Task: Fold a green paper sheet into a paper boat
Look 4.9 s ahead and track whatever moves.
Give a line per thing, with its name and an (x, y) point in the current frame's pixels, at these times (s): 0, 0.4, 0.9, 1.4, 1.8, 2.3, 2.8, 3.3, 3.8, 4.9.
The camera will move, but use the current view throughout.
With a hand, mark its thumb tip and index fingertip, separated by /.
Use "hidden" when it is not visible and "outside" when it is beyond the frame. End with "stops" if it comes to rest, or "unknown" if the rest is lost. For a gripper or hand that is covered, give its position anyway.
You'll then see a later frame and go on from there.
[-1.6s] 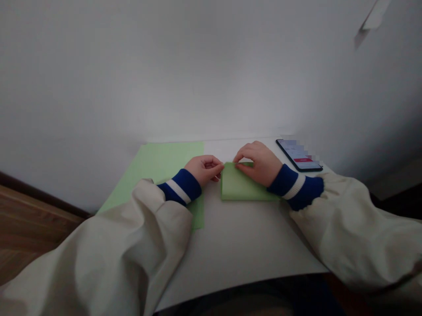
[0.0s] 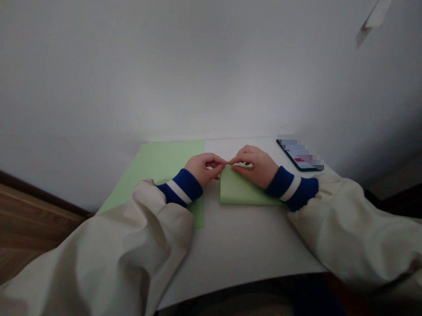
folded green paper sheet: (247, 187) (233, 180) (235, 178) (237, 178) (238, 178) (240, 178) (240, 179) (235, 178) (235, 177) (237, 174)
left hand: (226, 166)/(226, 166) (213, 158)/(213, 157) (210, 165)/(210, 162) (207, 168)/(215, 170) (210, 173)/(218, 173) (215, 187)/(220, 173) (213, 184)/(220, 174) (221, 180)/(216, 176) (222, 183)/(216, 173) (225, 178)/(221, 163)
right hand: (233, 166)/(229, 164) (239, 169)/(229, 161) (248, 164)/(245, 163) (250, 164)/(245, 164) (251, 164)/(247, 165) (252, 164)/(248, 165) (252, 164)/(248, 165) (249, 162)/(244, 164) (250, 161)/(245, 163) (252, 157)/(247, 159)

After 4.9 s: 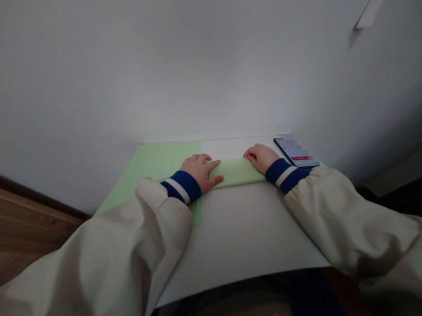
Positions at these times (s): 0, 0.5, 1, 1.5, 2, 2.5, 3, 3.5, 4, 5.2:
folded green paper sheet: (235, 172) (235, 173) (234, 174) (224, 173) (228, 176) (229, 176) (230, 177) (232, 178) (233, 178) (228, 162)
left hand: (222, 176)/(219, 162) (224, 185)/(218, 162) (224, 186)/(215, 162) (225, 185)/(215, 161) (225, 186)/(216, 163) (224, 188)/(216, 162) (221, 191)/(213, 163) (217, 193)/(212, 164) (214, 193)/(212, 165) (221, 178)/(230, 183)
right hand: (249, 156)/(244, 158) (249, 157)/(245, 159) (247, 162)/(244, 161) (226, 182)/(224, 174) (225, 186)/(224, 174) (229, 188)/(226, 175) (237, 190)/(236, 175) (249, 189)/(253, 178) (255, 189)/(261, 178) (241, 177)/(230, 181)

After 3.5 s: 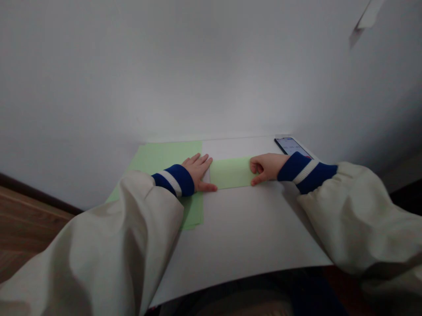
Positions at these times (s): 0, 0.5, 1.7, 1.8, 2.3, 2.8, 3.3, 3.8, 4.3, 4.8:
folded green paper sheet: (233, 173) (234, 174) (229, 156) (229, 156) (230, 159) (230, 162) (230, 164) (228, 165) (230, 162) (227, 160)
left hand: (217, 189)/(212, 159) (214, 190)/(212, 160) (221, 173)/(231, 178) (223, 173)/(231, 178) (224, 183)/(219, 182) (218, 185)/(213, 186) (213, 188)/(211, 188) (212, 186)/(209, 188) (216, 175)/(213, 175) (212, 168)/(204, 153)
right hand: (252, 185)/(256, 173) (259, 185)/(264, 173) (243, 171)/(232, 176) (242, 172)/(232, 176) (243, 174)/(242, 177) (252, 173)/(252, 177) (258, 172)/(258, 177) (259, 172)/(262, 177) (253, 169)/(251, 169) (250, 168)/(249, 168)

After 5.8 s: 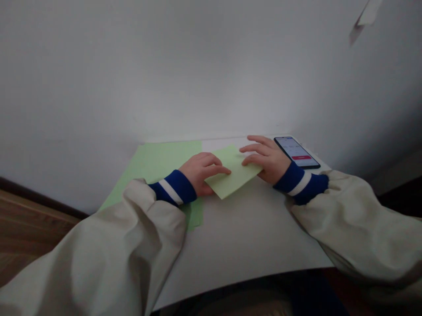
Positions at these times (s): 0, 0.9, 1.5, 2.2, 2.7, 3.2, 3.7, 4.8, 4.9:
left hand: (221, 187)/(229, 173) (211, 167)/(208, 151) (218, 173)/(220, 158) (227, 194)/(233, 189) (230, 194)/(234, 194) (231, 194)/(232, 195) (232, 192)/(241, 188) (235, 195)/(244, 191) (235, 195)/(244, 190)
right hand: (251, 165)/(242, 162) (256, 181)/(237, 169) (254, 192)/(239, 194) (249, 180)/(252, 182) (246, 174)/(254, 175) (246, 172)/(253, 173) (249, 169)/(250, 168) (248, 165)/(246, 166) (248, 165)/(245, 165)

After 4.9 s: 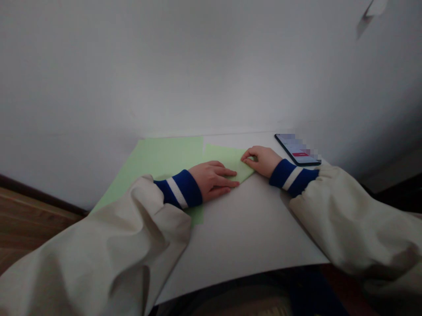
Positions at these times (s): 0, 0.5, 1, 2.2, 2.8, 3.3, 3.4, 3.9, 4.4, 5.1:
folded green paper sheet: (232, 162) (232, 161) (232, 160) (230, 157) (230, 154) (231, 156) (231, 156) (232, 154) (233, 153) (233, 157)
left hand: (231, 190)/(240, 185) (230, 188)/(239, 185) (229, 188)/(239, 183) (227, 188)/(237, 182) (227, 185)/(235, 178) (226, 186)/(233, 180) (226, 187)/(233, 180) (226, 189)/(233, 179) (227, 188)/(233, 177) (226, 193)/(230, 182)
right hand: (245, 160)/(242, 161) (243, 158)/(240, 160) (243, 157)/(240, 159) (240, 170)/(238, 172) (236, 175)/(239, 178) (240, 169)/(247, 173) (241, 168)/(248, 171) (240, 171)/(249, 175) (238, 172)/(246, 176) (250, 163)/(259, 169)

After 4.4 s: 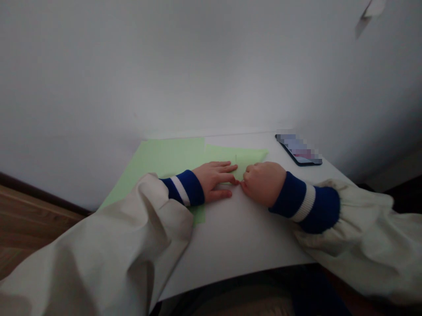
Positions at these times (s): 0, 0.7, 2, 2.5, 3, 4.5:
left hand: (231, 196)/(236, 185) (229, 202)/(233, 190) (229, 183)/(223, 183) (227, 183)/(222, 185) (224, 184)/(225, 181) (220, 181)/(224, 176)
right hand: (242, 180)/(250, 184) (254, 171)/(263, 176) (238, 184)/(240, 185) (251, 177)/(259, 182) unknown

